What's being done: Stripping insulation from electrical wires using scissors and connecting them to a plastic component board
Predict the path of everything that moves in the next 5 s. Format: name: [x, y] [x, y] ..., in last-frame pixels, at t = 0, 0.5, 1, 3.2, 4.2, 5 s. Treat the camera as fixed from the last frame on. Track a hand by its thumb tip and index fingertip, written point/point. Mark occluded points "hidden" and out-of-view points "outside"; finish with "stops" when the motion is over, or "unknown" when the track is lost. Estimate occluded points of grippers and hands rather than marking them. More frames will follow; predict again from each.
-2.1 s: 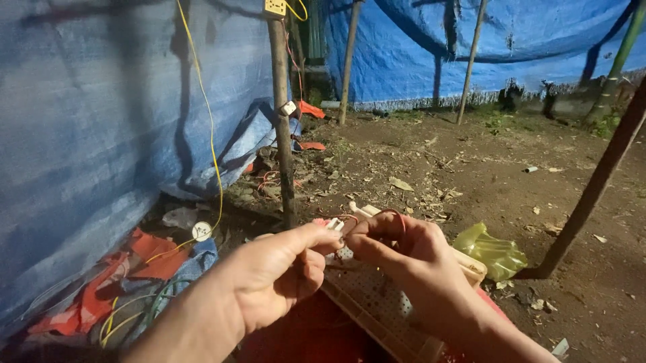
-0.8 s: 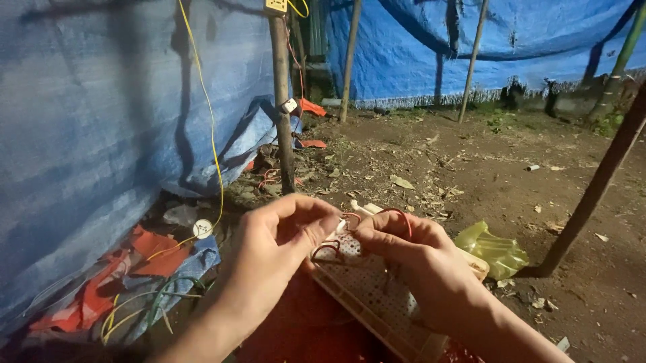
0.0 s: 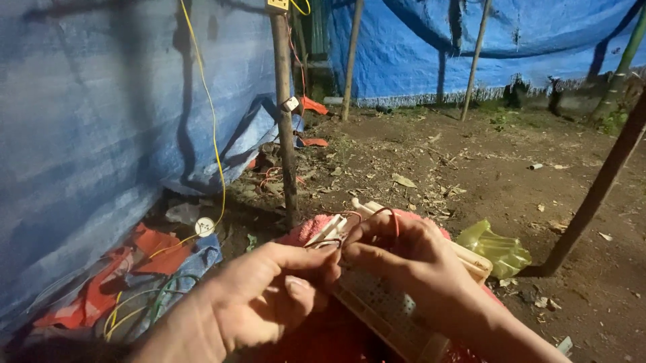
white perforated plastic board with red wires: [389, 294] [387, 293] [386, 292] [420, 254] [397, 269] [386, 280]
black electrical tape roll: hidden hidden hidden hidden [407, 100] [352, 251]
left hand: [326, 255]/[339, 252] [335, 229]/[340, 225] [329, 248]/[318, 268] [291, 221]/[311, 227] [357, 214]/[360, 193] [345, 245]/[319, 178]
right hand: [355, 251]/[350, 249] [378, 239]/[367, 240] [349, 263]/[350, 255] [624, 227]/[607, 229] [456, 112]/[414, 106] [353, 267]/[349, 261]

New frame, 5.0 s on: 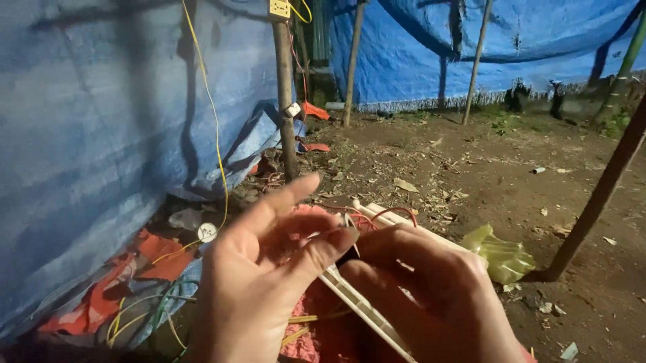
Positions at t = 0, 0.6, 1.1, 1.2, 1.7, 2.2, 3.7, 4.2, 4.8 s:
black electrical tape roll: [353, 257] [391, 242] [433, 187] [426, 178] [386, 186] [389, 188] [372, 205] [360, 196] [339, 200]
short yellow wire: hidden hidden [313, 241] [329, 243] hidden hidden hidden [280, 245] [280, 246]
left hand: [346, 251]/[319, 182] [348, 244]/[333, 213] [301, 224]/[299, 180] [315, 228]/[317, 214] [344, 230]/[355, 220] [343, 232]/[347, 224] [349, 248]/[349, 240] [347, 239]/[353, 229] [360, 261]/[361, 227]
right hand: [354, 274]/[350, 268] [361, 251]/[360, 221] [396, 183]/[382, 178] [393, 179]/[381, 173] [364, 192]/[352, 193] [366, 197]/[355, 194] [358, 225]/[359, 207] [363, 213]/[360, 202] [375, 223]/[359, 212]

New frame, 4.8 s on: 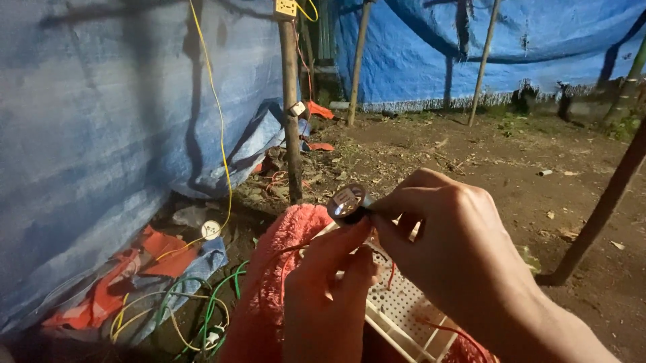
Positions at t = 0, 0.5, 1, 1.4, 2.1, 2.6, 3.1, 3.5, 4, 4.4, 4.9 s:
black electrical tape roll: [349, 204] [357, 207] [347, 220] [317, 242] [321, 249] [312, 249] [308, 250] [304, 251] [325, 261] [342, 258] [344, 263]
short yellow wire: [293, 249] [293, 249] hidden hidden hidden hidden [300, 238] hidden hidden hidden hidden
left hand: [369, 266]/[371, 231] [366, 271]/[376, 230] [338, 235]/[334, 214] [343, 248]/[361, 223] [341, 244]/[333, 234] [339, 249]/[335, 244] [330, 238]/[334, 242] [334, 236]/[342, 239] [353, 258]/[345, 243] [371, 275]/[328, 229] [388, 265]/[362, 218]
right hand: [386, 227]/[369, 216] [391, 224]/[380, 218] [379, 229]/[369, 220] [362, 234]/[355, 223] [357, 246]/[354, 225] [360, 251]/[346, 252] [358, 250]/[347, 243] [362, 254]/[350, 238] [365, 248]/[354, 236] [368, 242]/[355, 232] [372, 253]/[356, 242]

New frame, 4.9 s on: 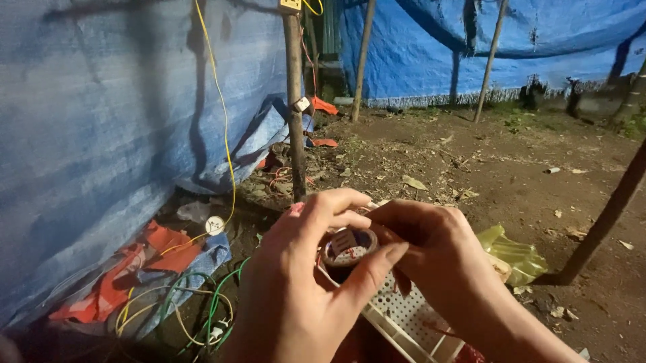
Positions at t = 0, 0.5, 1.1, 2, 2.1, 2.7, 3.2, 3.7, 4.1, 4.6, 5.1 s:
black electrical tape roll: [349, 253] [360, 255] [374, 271] [367, 201] [366, 202] [370, 198] [345, 197] [333, 212] [340, 221] [339, 227] [365, 224]
left hand: [394, 255]/[368, 208] [360, 283]/[394, 201] [409, 303]/[422, 220] [413, 190]/[370, 198] [403, 179]/[361, 200] [382, 215]/[398, 165] [376, 208]/[359, 173] [377, 200]/[338, 218] [379, 211]/[333, 238] [374, 205]/[336, 241] [373, 208]/[359, 241]
right hand: [378, 245]/[361, 234] [368, 240]/[359, 242] [376, 254]/[370, 245] [370, 246]/[356, 257] [368, 246]/[360, 263] [378, 241]/[362, 246] [381, 235]/[363, 235] [378, 227]/[366, 233] [391, 221]/[382, 222] [381, 228]/[368, 214] [387, 219]/[378, 222]

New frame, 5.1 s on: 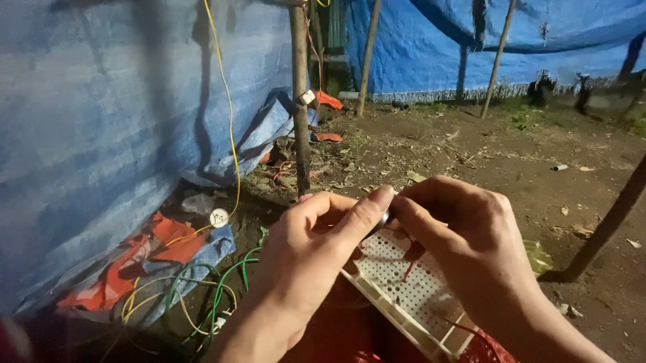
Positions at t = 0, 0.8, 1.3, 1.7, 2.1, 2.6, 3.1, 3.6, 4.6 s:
black electrical tape roll: [376, 218] [362, 213] [420, 249] [423, 231] [432, 228] [411, 223] [390, 249] [387, 253] [386, 255]
short yellow wire: hidden hidden hidden [377, 218] [372, 219] [366, 222] [357, 216] [359, 224] hidden
left hand: [385, 202]/[369, 235] [374, 217]/[354, 193] [383, 257]/[393, 164] [383, 239]/[390, 211] [377, 222]/[384, 212] [366, 234]/[374, 201] [362, 226]/[357, 212] [360, 234]/[362, 216] [376, 232]/[365, 197]
right hand: [398, 213]/[389, 217] [404, 222]/[405, 211] [423, 212]/[389, 252] [433, 212]/[417, 269] [441, 210]/[441, 269] [412, 237]/[395, 255] [382, 277]/[397, 306] [392, 292]/[384, 253] [378, 194]/[379, 212]

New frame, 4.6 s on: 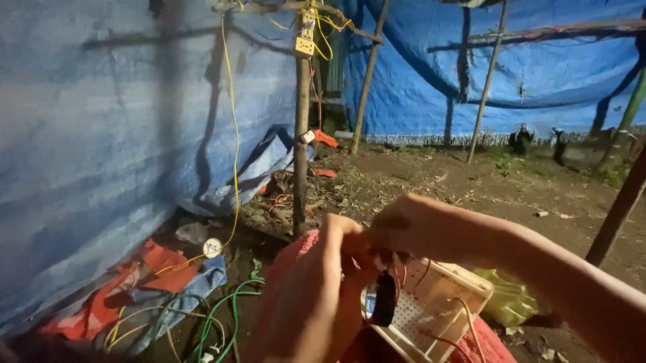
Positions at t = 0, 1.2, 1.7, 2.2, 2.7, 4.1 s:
black electrical tape roll: [380, 299] [385, 229] [426, 272] [400, 288] [397, 293] hidden
short yellow wire: hidden [355, 261] [377, 272] [364, 279] [368, 267] [333, 269]
left hand: [370, 277]/[362, 244] [382, 263]/[355, 244] [383, 286]/[392, 266] [376, 282]/[379, 273] [382, 278]/[378, 281] [443, 294]/[404, 326]
right hand: [373, 240]/[373, 256] [383, 226]/[377, 241] [434, 222]/[412, 282] [421, 282]/[388, 284] [404, 297]/[384, 278] [424, 305]/[411, 323]

